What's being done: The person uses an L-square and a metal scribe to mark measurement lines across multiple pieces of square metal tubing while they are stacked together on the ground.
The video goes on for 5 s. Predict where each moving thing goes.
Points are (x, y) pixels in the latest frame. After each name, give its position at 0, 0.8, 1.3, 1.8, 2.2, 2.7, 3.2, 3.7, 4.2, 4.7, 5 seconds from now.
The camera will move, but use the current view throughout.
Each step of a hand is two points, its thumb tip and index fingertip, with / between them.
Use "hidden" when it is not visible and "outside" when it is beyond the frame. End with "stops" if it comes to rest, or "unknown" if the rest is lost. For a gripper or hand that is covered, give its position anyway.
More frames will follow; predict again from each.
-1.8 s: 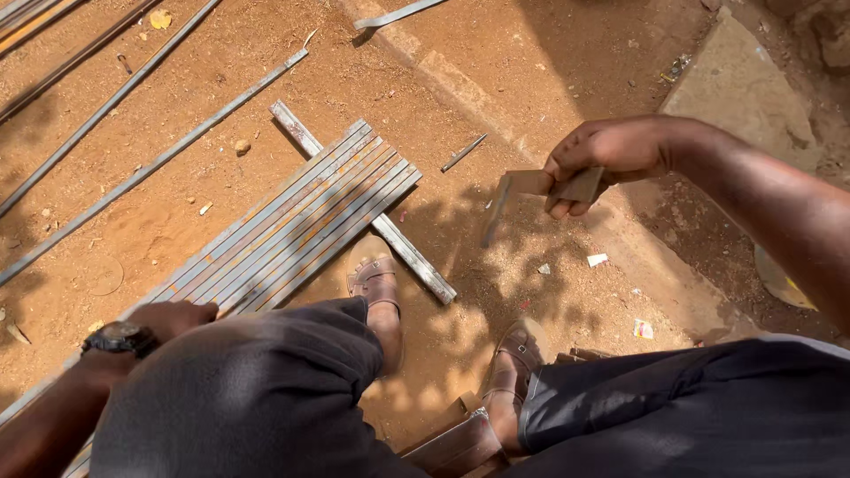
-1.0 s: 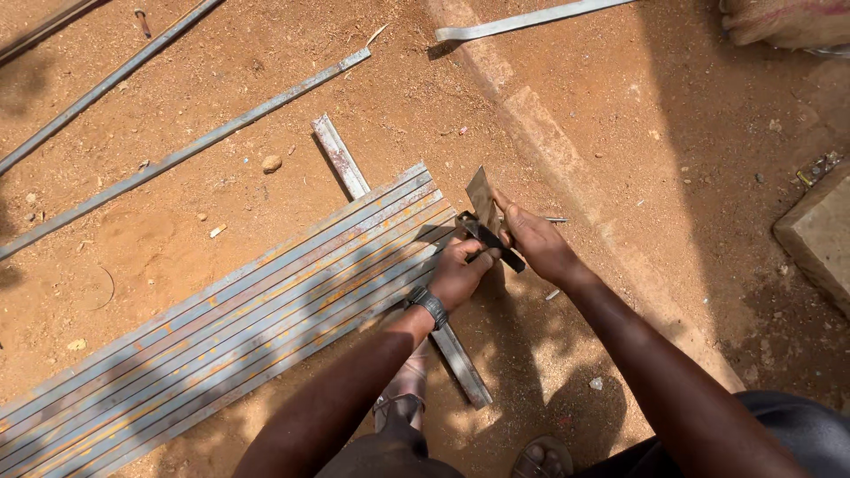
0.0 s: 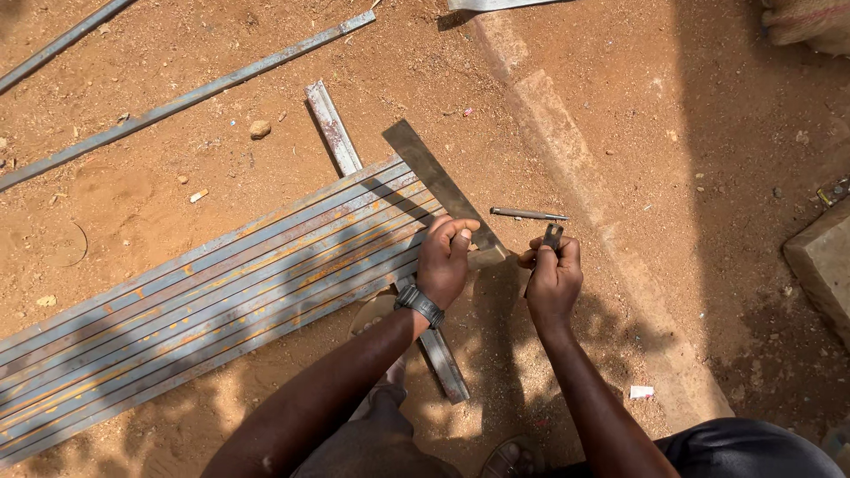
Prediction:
short hacksaw blade: (550, 247) (483, 290) (504, 274) (528, 255) (557, 232) (553, 226) (582, 220) stops
left hand: (468, 232)/(475, 228) (422, 295)/(421, 257) (420, 290)/(422, 258) (427, 296)/(423, 261) (428, 294)/(425, 261) (431, 296)/(424, 260) (432, 294)/(427, 261) (430, 294)/(429, 264) stops
right hand: (547, 249)/(541, 248) (456, 265)/(460, 268) (504, 248)/(496, 259) (524, 241)/(511, 250) (524, 238)/(535, 235) (521, 232)/(543, 223) (456, 251)/(469, 225) stops

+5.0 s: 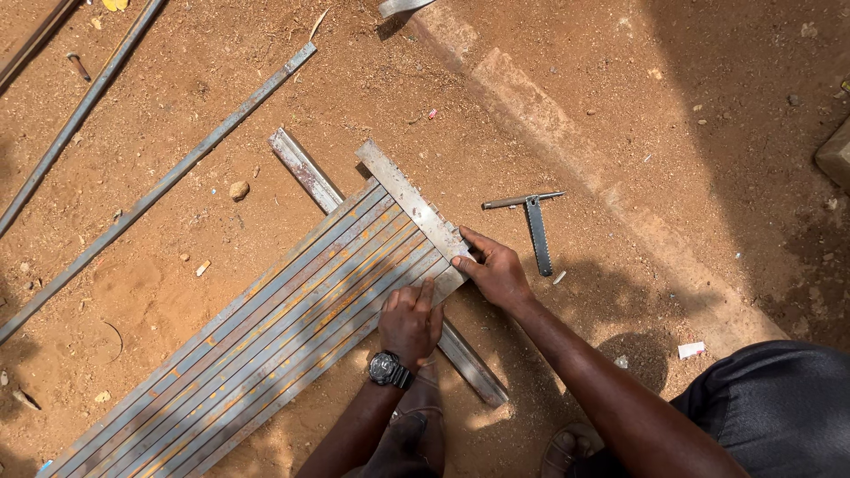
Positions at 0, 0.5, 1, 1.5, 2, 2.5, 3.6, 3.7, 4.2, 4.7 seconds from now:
pointed metal scribe: (522, 200) (522, 200) (519, 202) (521, 153) (504, 160) (446, 162) (448, 164) (447, 167) (449, 164) (441, 156)
left hand: (441, 305)/(429, 279) (438, 305)/(429, 279) (437, 302)/(430, 278) (429, 303)/(427, 280) (424, 298)/(424, 282) (427, 299)/(424, 284) (429, 299)/(424, 279) (430, 300)/(424, 280) (430, 300)/(423, 280) (425, 295)/(422, 279)
right hand: (454, 263)/(462, 230) (454, 255)/(462, 231) (511, 209)/(511, 203) (522, 159)/(524, 143) (491, 163)/(482, 157) (439, 163)/(440, 172) (437, 167)/(439, 177) (437, 167)/(437, 178) (438, 163)/(439, 176) (431, 157)/(434, 168)

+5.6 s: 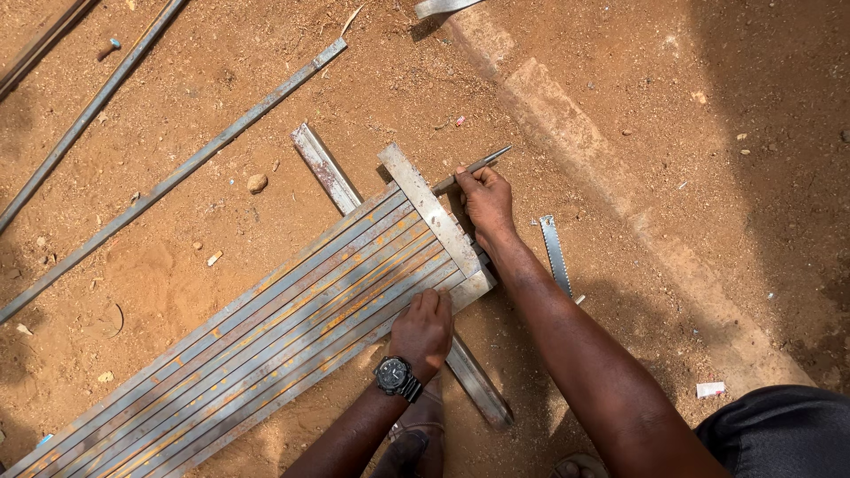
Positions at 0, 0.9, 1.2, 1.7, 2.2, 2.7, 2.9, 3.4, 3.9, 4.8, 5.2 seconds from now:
pointed metal scribe: (471, 169) (463, 161) (465, 163) (468, 166) (468, 166) (463, 156) (461, 155) (462, 153) (460, 154) (494, 189) (501, 182)
right hand: (459, 170)/(460, 180) (453, 163)/(455, 173) (453, 165)/(455, 176) (454, 168)/(456, 180) (454, 169)/(456, 179) (450, 156)/(453, 165) (448, 157)/(450, 167) (446, 157)/(449, 166) (448, 157)/(450, 168) (487, 190)/(489, 198) (484, 187)/(484, 196)

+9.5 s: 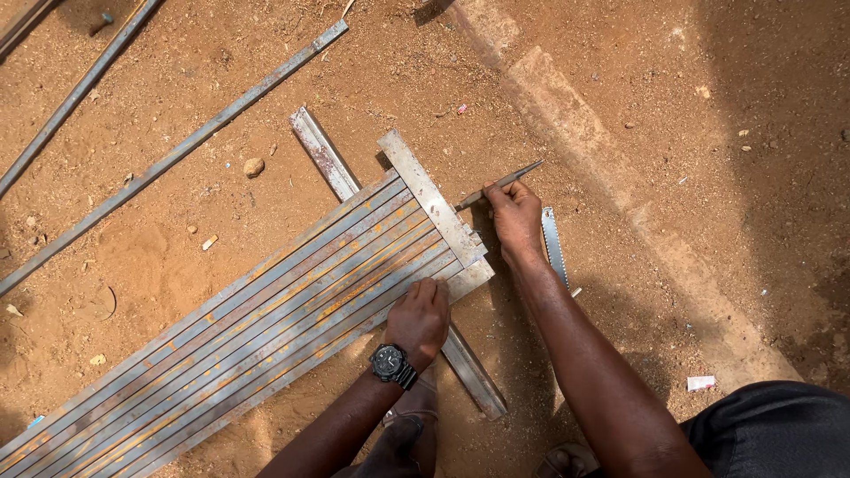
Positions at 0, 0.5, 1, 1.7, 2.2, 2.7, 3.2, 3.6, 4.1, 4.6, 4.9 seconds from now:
pointed metal scribe: (498, 185) (499, 187) (497, 188) (492, 190) (494, 192) (493, 191) (527, 191) (504, 202) (511, 199) (503, 202) (512, 200)
right hand: (489, 187)/(487, 195) (485, 190)/(485, 198) (486, 189)/(486, 197) (481, 194)/(482, 201) (482, 192)/(482, 202) (481, 193)/(481, 203) (512, 190)/(509, 199) (498, 203)/(495, 208) stops

